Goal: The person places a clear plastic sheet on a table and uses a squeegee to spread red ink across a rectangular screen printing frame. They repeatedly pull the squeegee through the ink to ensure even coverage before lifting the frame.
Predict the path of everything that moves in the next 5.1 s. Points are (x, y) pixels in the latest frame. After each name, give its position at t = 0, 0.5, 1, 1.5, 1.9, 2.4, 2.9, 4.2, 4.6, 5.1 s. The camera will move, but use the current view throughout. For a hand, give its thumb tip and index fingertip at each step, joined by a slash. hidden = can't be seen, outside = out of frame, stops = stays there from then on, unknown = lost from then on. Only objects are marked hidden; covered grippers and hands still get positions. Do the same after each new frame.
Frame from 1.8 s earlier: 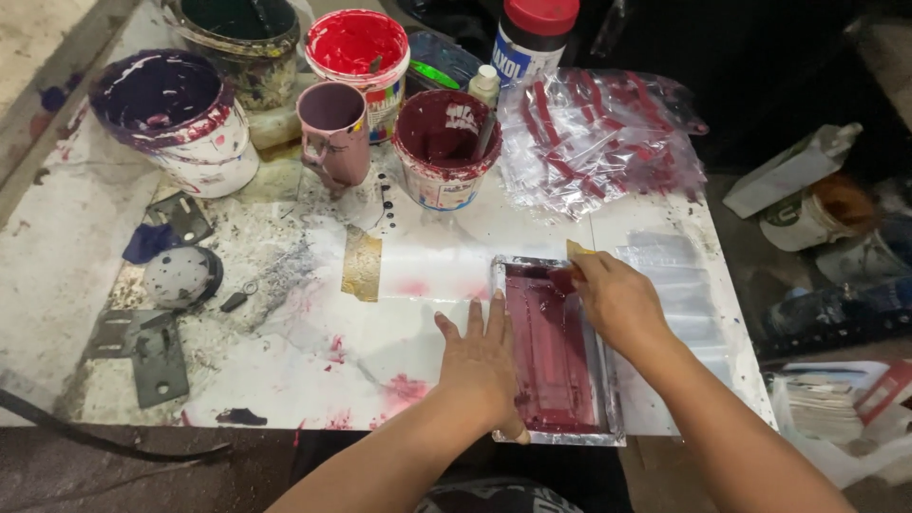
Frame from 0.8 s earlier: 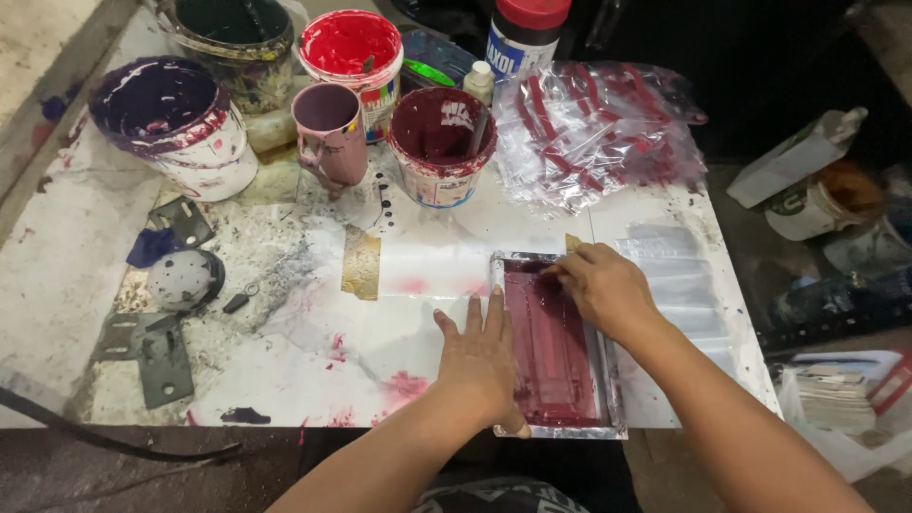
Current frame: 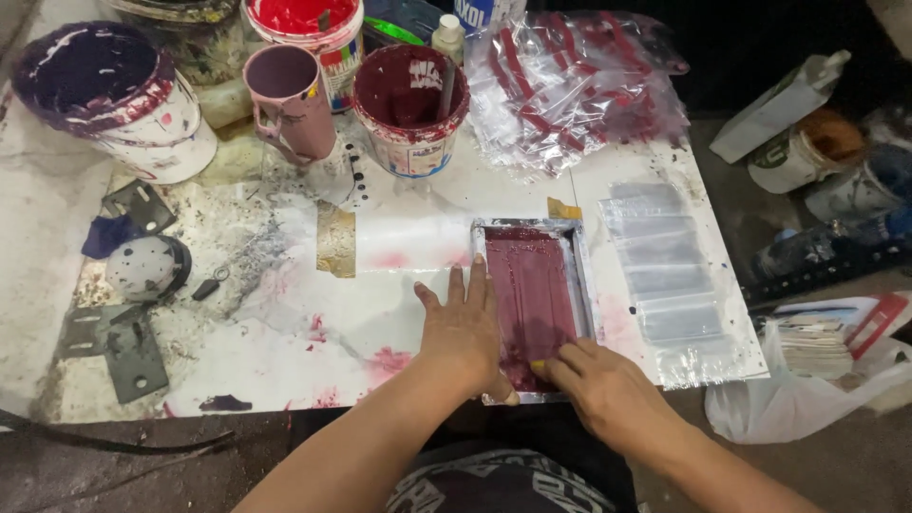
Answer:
small yellow squeegee: (546, 369) (561, 255) (548, 243) (545, 239) (525, 255) (556, 363) (544, 246) (538, 341) (545, 378) (546, 249)
right hand: (565, 376)/(545, 368) (560, 247)/(560, 239) (544, 249)/(549, 230) (549, 244)/(547, 211) (525, 257)/(526, 258) (549, 369)/(558, 367) (542, 251)/(545, 232) (543, 350)/(534, 336) (544, 386)/(555, 385) (541, 250)/(551, 241)

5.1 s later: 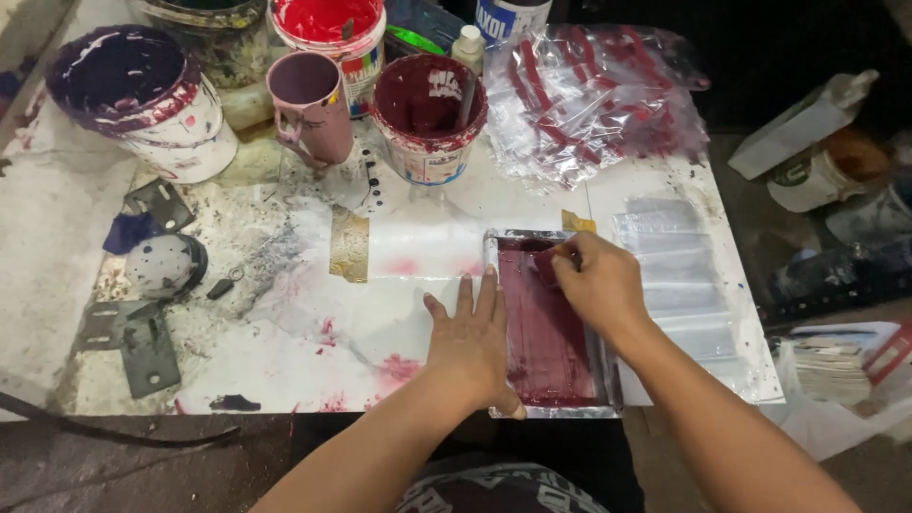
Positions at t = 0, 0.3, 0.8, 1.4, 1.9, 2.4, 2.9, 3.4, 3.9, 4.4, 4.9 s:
small yellow squeegee: (557, 262) (554, 259) (544, 252) (550, 385) (560, 258) (546, 250) (541, 308) (553, 388) (487, 389) stops
left hand: (521, 418)/(498, 297) (521, 416)/(499, 296) (518, 417)/(497, 297) (518, 416)/(502, 290) (520, 417)/(498, 297) (520, 417)/(497, 296) (517, 415)/(497, 295) (518, 415)/(503, 290) (518, 418)/(504, 290) (523, 339)/(498, 292) (500, 327)/(480, 329)
right hand: (552, 263)/(562, 254) (547, 272)/(557, 255) (550, 251)/(553, 241) (562, 402)/(544, 386) (557, 261)/(570, 257) (555, 253)/(556, 246) (553, 319)/(542, 310) (562, 404)/(549, 390) (611, 367)/(605, 358) (615, 314)/(625, 328) (623, 322)/(623, 330)

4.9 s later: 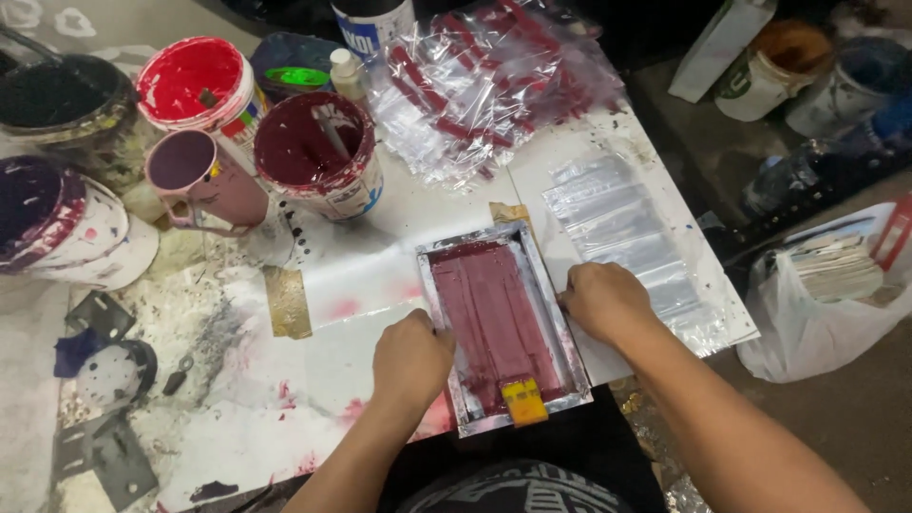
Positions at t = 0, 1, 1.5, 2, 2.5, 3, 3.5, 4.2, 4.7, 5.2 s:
rectangular metal screen printing frame: (500, 326) (383, 362) (402, 350) (413, 347) (413, 347) (416, 349) (419, 347) (425, 345) stops
left hand: (447, 338)/(432, 344) (319, 382)/(311, 392) (344, 371)/(335, 382) (352, 365)/(348, 374) (355, 366)/(350, 373) (356, 366)/(349, 377) (357, 364)/(351, 376) (366, 360)/(359, 368) stops
right hand: (568, 299)/(574, 305) (583, 291)/(578, 291) (514, 423)/(505, 398) (501, 433)/(494, 409) (501, 431)/(494, 405) (505, 434)/(498, 405) (509, 431)/(502, 404) (513, 429)/(506, 401) stops

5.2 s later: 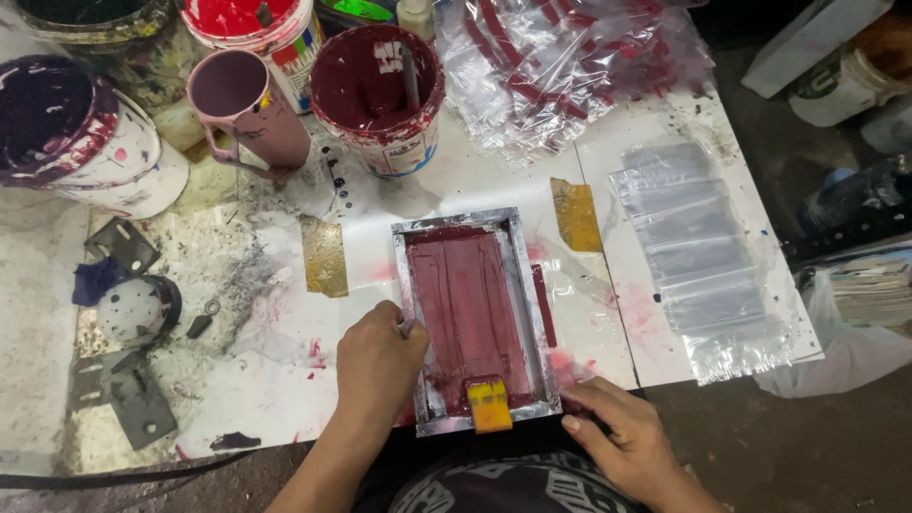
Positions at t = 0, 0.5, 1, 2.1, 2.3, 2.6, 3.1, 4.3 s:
small yellow squeegee: (489, 405) (489, 405) (489, 405) (489, 405) (489, 405) (489, 405) (467, 411) (461, 279)
left hand: (408, 329)/(400, 342) (409, 328)/(400, 341) (408, 328)/(400, 342) (407, 328)/(398, 344) (410, 327)/(399, 343) (411, 331)/(385, 317) (466, 415)/(417, 319) (458, 436)/(418, 336)
right hand: (567, 418)/(558, 387) (568, 420)/(559, 386) (565, 418)/(558, 389) (564, 415)/(557, 390) (565, 415)/(557, 390) (574, 405)/(570, 383) (480, 427)/(477, 413) (474, 263)/(471, 263)

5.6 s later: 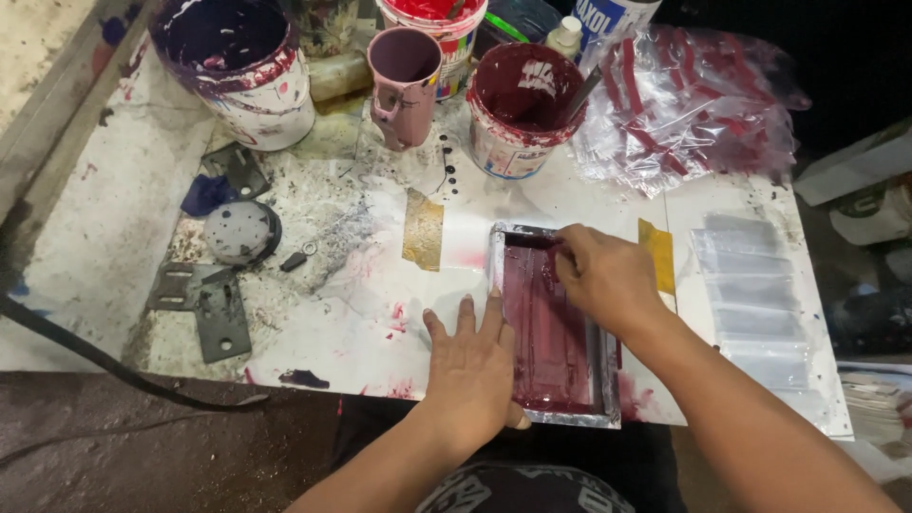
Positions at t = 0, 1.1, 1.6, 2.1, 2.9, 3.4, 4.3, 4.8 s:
small yellow squeegee: (561, 258) (535, 247) (523, 280) (567, 325) (562, 261) (549, 248) (568, 267) (557, 261)
right hand: (567, 255)/(572, 248) (547, 247)/(546, 244) (534, 287)/(532, 282) (573, 328)/(552, 319) (566, 263)/(560, 244) (548, 252)/(557, 251) (579, 257)/(577, 265) (560, 262)/(564, 252)

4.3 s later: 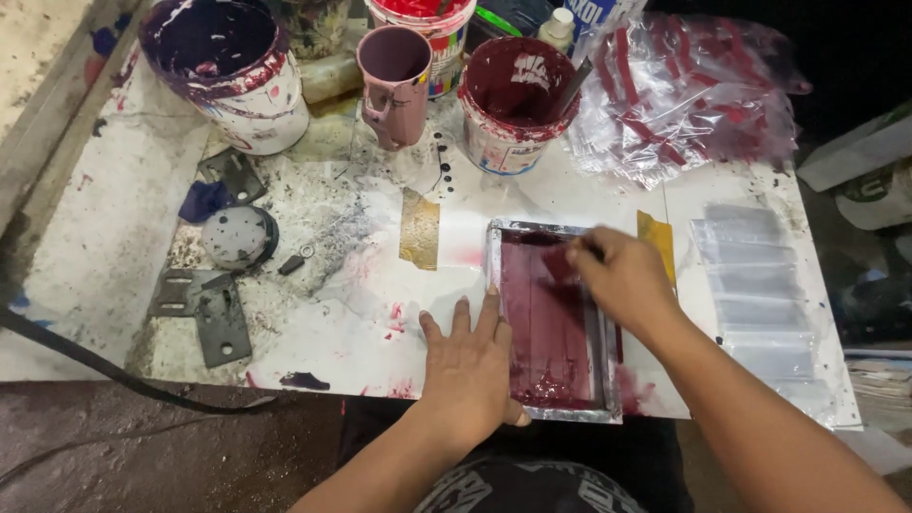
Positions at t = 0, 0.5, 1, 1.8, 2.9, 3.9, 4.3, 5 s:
small yellow squeegee: (564, 262) (554, 256) (545, 240) (566, 325) (558, 243) (560, 267) (560, 246) (547, 372)
right hand: (575, 251)/(573, 259) (557, 257)/(560, 247) (561, 242)/(553, 236) (575, 319)/(574, 317) (578, 248)/(575, 247) (570, 256)/(570, 259) (561, 248)/(572, 256) (570, 391)/(543, 365)

